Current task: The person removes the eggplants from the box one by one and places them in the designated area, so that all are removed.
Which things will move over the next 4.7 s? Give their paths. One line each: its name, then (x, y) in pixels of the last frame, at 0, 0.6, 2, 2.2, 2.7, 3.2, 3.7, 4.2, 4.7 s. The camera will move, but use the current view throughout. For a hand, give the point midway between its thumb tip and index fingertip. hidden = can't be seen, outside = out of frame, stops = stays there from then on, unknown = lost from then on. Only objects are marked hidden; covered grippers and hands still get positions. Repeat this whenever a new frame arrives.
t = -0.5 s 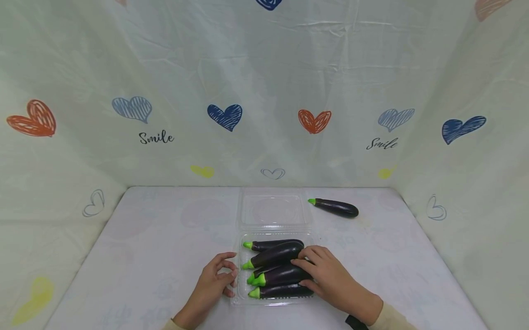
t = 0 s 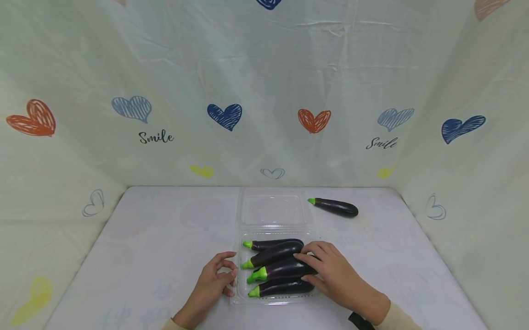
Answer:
purple eggplant with green stem: (285, 269) (300, 253) (332, 229) (333, 228) (339, 225) (344, 223) (343, 224) (339, 226) (335, 223)
right hand: (297, 271) (311, 256) (340, 234) (342, 232) (347, 229) (353, 228) (352, 229) (347, 229) (343, 226)

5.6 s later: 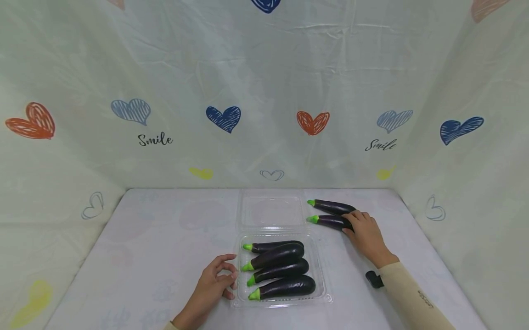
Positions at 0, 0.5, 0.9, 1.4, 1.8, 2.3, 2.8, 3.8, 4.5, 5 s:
purple eggplant with green stem: (274, 257) (274, 257) (274, 257) (274, 257) (274, 257) (274, 257) (274, 257) (277, 258) (298, 241) (325, 228)
right hand: (344, 224) (344, 223) (344, 224) (333, 229) (311, 240) (293, 255) (287, 261) (287, 260) (313, 244) (339, 234)

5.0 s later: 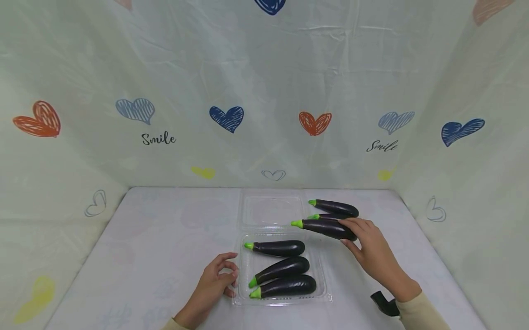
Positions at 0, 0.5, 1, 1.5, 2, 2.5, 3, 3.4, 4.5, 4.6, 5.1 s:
purple eggplant with green stem: (326, 227) (340, 228) (346, 231) (341, 233) (348, 234) stops
purple eggplant with green stem: (277, 248) (277, 248) (277, 248) (277, 248) (277, 248) (277, 248) (276, 249) (277, 249) (276, 255) (276, 253) (297, 237)
right hand: (340, 233) (354, 235) (360, 238) (355, 237) (334, 235) (296, 249) (289, 250) (289, 253) (290, 253) (290, 252) (313, 239)

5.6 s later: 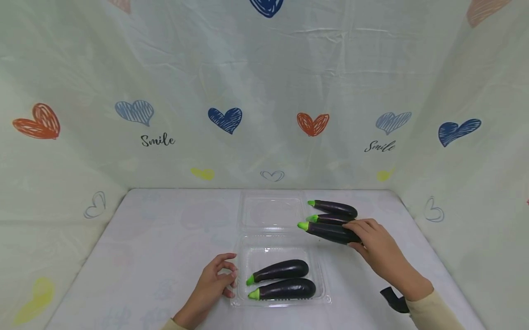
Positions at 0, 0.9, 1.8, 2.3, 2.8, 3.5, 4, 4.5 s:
purple eggplant with green stem: (331, 232) (347, 241) (341, 248) stops
right hand: (347, 239) (362, 250) (353, 253) (345, 253) (313, 256) (282, 272) (282, 275) (285, 274)

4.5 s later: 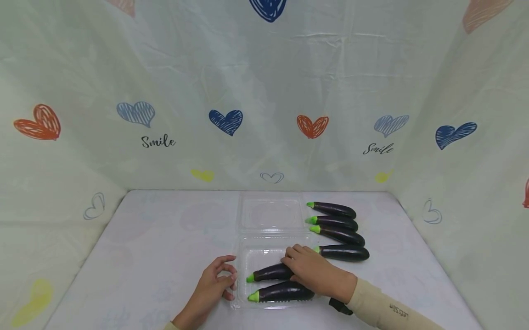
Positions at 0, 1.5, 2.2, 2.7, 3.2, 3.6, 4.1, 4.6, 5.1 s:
purple eggplant with green stem: (277, 272) (308, 250) (343, 249) (351, 254) (344, 262) (339, 261) (336, 258) (335, 260) (350, 266)
right hand: (285, 275) (320, 254) (352, 256) (359, 262) (352, 271) (347, 267) (345, 263) (332, 263) (301, 273)

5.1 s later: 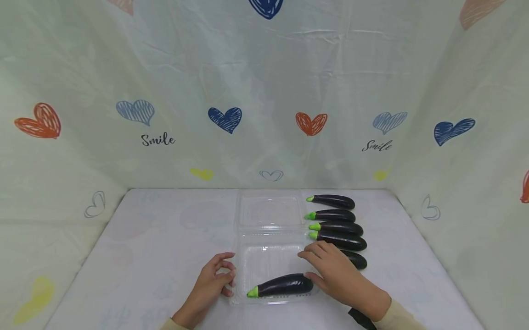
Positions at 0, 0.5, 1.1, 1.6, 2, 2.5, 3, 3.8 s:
purple eggplant with green stem: (282, 285) (281, 286) (281, 286) (280, 277) (297, 263) (335, 255) (352, 261) (342, 272)
right hand: (300, 269) (288, 286) (288, 290) (289, 280) (307, 267) (344, 261) (362, 269) (350, 280)

